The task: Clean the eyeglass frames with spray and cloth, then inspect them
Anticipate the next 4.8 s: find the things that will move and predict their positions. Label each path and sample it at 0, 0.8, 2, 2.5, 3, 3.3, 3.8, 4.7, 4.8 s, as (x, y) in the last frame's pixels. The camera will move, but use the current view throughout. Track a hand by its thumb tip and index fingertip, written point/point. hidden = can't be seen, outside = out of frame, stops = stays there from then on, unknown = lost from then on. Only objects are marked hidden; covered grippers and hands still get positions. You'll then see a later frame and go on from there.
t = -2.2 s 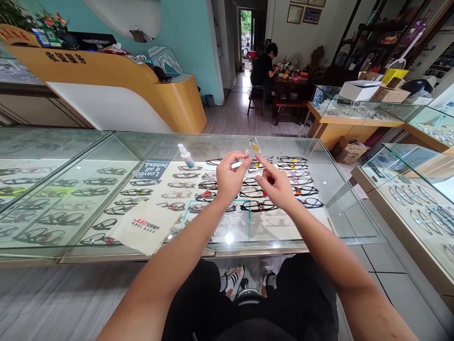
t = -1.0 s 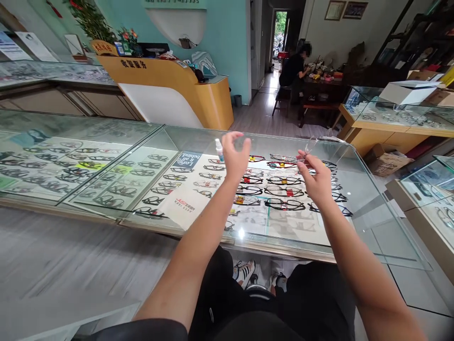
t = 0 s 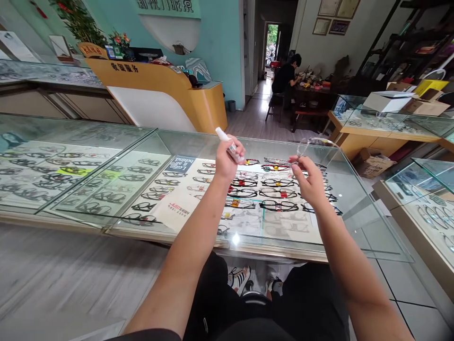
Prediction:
clear-framed eyeglasses: (302, 154) (279, 165) (299, 158) (299, 160) (296, 161) (292, 163) stops
small white spray bottle: (229, 146) (267, 166) (214, 141) (205, 157) (203, 161) stops
cream cleaning cloth with red logo: (176, 209) (176, 209) (176, 209) (176, 209) (176, 209) (176, 209) (180, 214) (172, 221) (168, 221)
left hand: (232, 134)/(234, 145) (273, 156)/(264, 175) (220, 146)/(217, 143) (210, 164)/(205, 160) (199, 167)/(193, 159) (181, 203)/(172, 193) (185, 196)/(171, 191) (162, 208)/(162, 206) (158, 204)/(157, 200)
right hand: (293, 166)/(288, 161) (279, 180)/(267, 179) (303, 162)/(288, 161) (300, 163)/(289, 162) (298, 165)/(287, 164) (294, 167)/(284, 166) stops

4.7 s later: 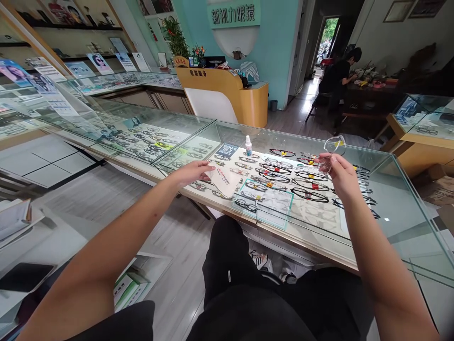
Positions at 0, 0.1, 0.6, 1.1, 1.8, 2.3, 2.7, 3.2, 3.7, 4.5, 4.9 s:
clear-framed eyeglasses: (331, 153) (331, 152) (318, 153) (325, 144) (315, 150) (312, 153) (314, 154) (314, 152) (310, 154) (312, 151) (322, 146)
cream cleaning cloth with red logo: (225, 179) (224, 177) (268, 157) (325, 138) (321, 141) (316, 146) (317, 145) (318, 143) (317, 146) (317, 143) (307, 150)
left hand: (219, 170)/(217, 170) (218, 166)/(216, 165) (257, 143)/(257, 144) (315, 135)/(305, 141) (318, 144)/(313, 147) (318, 144)/(311, 153) (319, 154)/(313, 152) (316, 145)/(312, 151) (315, 138)/(309, 153) (310, 134)/(310, 148) (302, 129)/(302, 141)
right hand: (331, 155)/(321, 155) (331, 156)/(321, 156) (323, 156)/(307, 160) (321, 144)/(309, 155) (316, 155)/(304, 166) (313, 156)/(304, 168) (315, 154)/(306, 165) (319, 152)/(308, 164) (312, 156)/(300, 165) (312, 155)/(301, 166) (323, 162)/(313, 170)

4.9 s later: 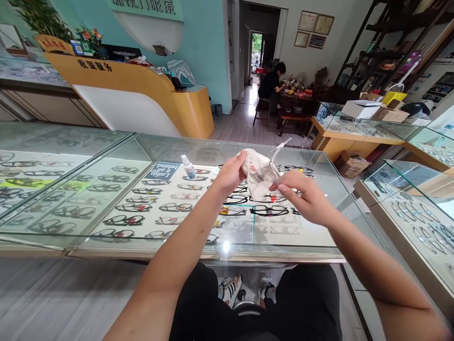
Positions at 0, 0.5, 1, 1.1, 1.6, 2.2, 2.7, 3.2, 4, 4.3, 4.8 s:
clear-framed eyeglasses: (273, 169) (260, 188) (263, 160) (263, 160) (265, 164) (266, 164) (269, 162) (264, 165) (269, 162) (267, 162) (276, 159)
cream cleaning cloth with red logo: (259, 173) (253, 212) (266, 183) (266, 184) (266, 191) (265, 190) (267, 185) (266, 190) (268, 184) (260, 191) (265, 186)
left hand: (249, 149)/(252, 160) (263, 189)/(250, 198) (265, 172)/(264, 175) (265, 172)/(263, 174) (273, 175)/(267, 177) (271, 176)/(268, 172) (271, 174)/(271, 173) (273, 173)/(269, 175) (274, 177)/(272, 171) (272, 171)/(268, 176) (267, 170)/(265, 177)
right hand: (278, 188)/(270, 196) (279, 191)/(278, 194) (274, 163)/(270, 164) (267, 161)/(266, 167) (267, 167)/(265, 172) (268, 165)/(265, 170) (270, 165)/(267, 168) (268, 166)/(266, 171) (271, 164)/(269, 169) (269, 166)/(265, 170) (280, 159)/(275, 161)

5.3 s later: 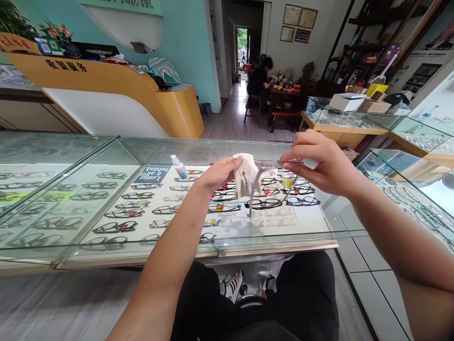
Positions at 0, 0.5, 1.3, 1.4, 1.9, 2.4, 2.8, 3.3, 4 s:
clear-framed eyeglasses: (270, 168) (255, 173) (256, 149) (258, 150) (260, 152) (257, 153) (259, 153) (262, 153) (263, 155)
cream cleaning cloth with red logo: (245, 175) (237, 196) (248, 175) (248, 174) (254, 174) (251, 173) (253, 172) (256, 176) (257, 178)
left hand: (245, 157)/(246, 169) (241, 172)/(241, 186) (250, 161)/(255, 168) (252, 162)/(255, 170) (259, 163)/(259, 168) (261, 164)/(260, 169) (265, 168)/(262, 166) (264, 170)/(264, 171) (263, 169)/(264, 173)
right hand: (283, 165)/(281, 167) (266, 175)/(271, 183) (255, 151)/(259, 157) (254, 152)/(255, 157) (260, 156)/(259, 159) (257, 158)/(256, 162) (259, 156)/(257, 160) (263, 155)/(262, 160) (264, 158)/(264, 162)

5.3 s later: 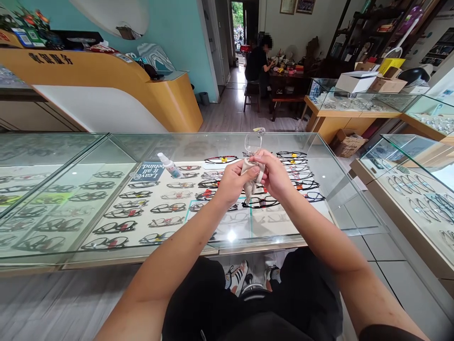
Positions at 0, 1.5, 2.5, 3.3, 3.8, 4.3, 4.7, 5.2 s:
clear-framed eyeglasses: (253, 150) (256, 150) (272, 139) (239, 179) (248, 167) (251, 168) (251, 169) (250, 172)
cream cleaning cloth with red logo: (253, 176) (252, 179) (235, 167) (231, 191) (240, 174) (242, 172) (244, 170) (245, 174)
left hand: (262, 169)/(259, 171) (254, 159)/(260, 169) (231, 144)/(237, 155) (247, 173)/(242, 178) (245, 157)/(244, 168) unknown
right hand: (253, 157)/(255, 162) (255, 154)/(256, 162) (268, 144)/(269, 146) (250, 183)/(239, 184) (252, 171)/(253, 174) (252, 170)/(255, 173) (252, 170)/(252, 171) (253, 173)/(256, 177)

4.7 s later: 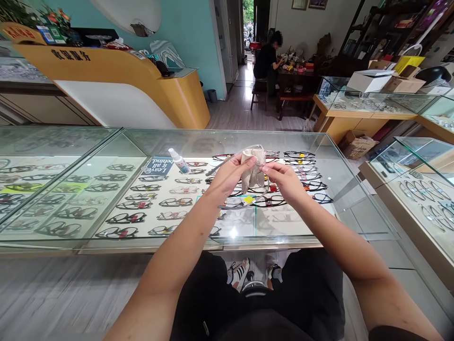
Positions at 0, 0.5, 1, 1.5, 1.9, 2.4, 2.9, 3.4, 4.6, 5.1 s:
clear-framed eyeglasses: (260, 168) (259, 171) (261, 171) (260, 173) (262, 172) (266, 169) (266, 172) (264, 173) (265, 171) (292, 147)
cream cleaning cloth with red logo: (253, 168) (254, 172) (256, 172) (257, 175) (258, 176) (259, 175) (257, 178) (254, 181) (254, 171) (211, 172)
left hand: (259, 157)/(258, 162) (261, 169)/(261, 166) (264, 175)/(259, 165) unknown
right hand: (261, 169)/(260, 170) (262, 172)/(264, 176) (262, 173)/(263, 178) (262, 174)/(264, 180) (265, 171)/(266, 178) (268, 168)/(270, 173) (266, 169)/(270, 175) (266, 171)/(267, 177) (269, 166)/(268, 173) (297, 145)/(295, 152)

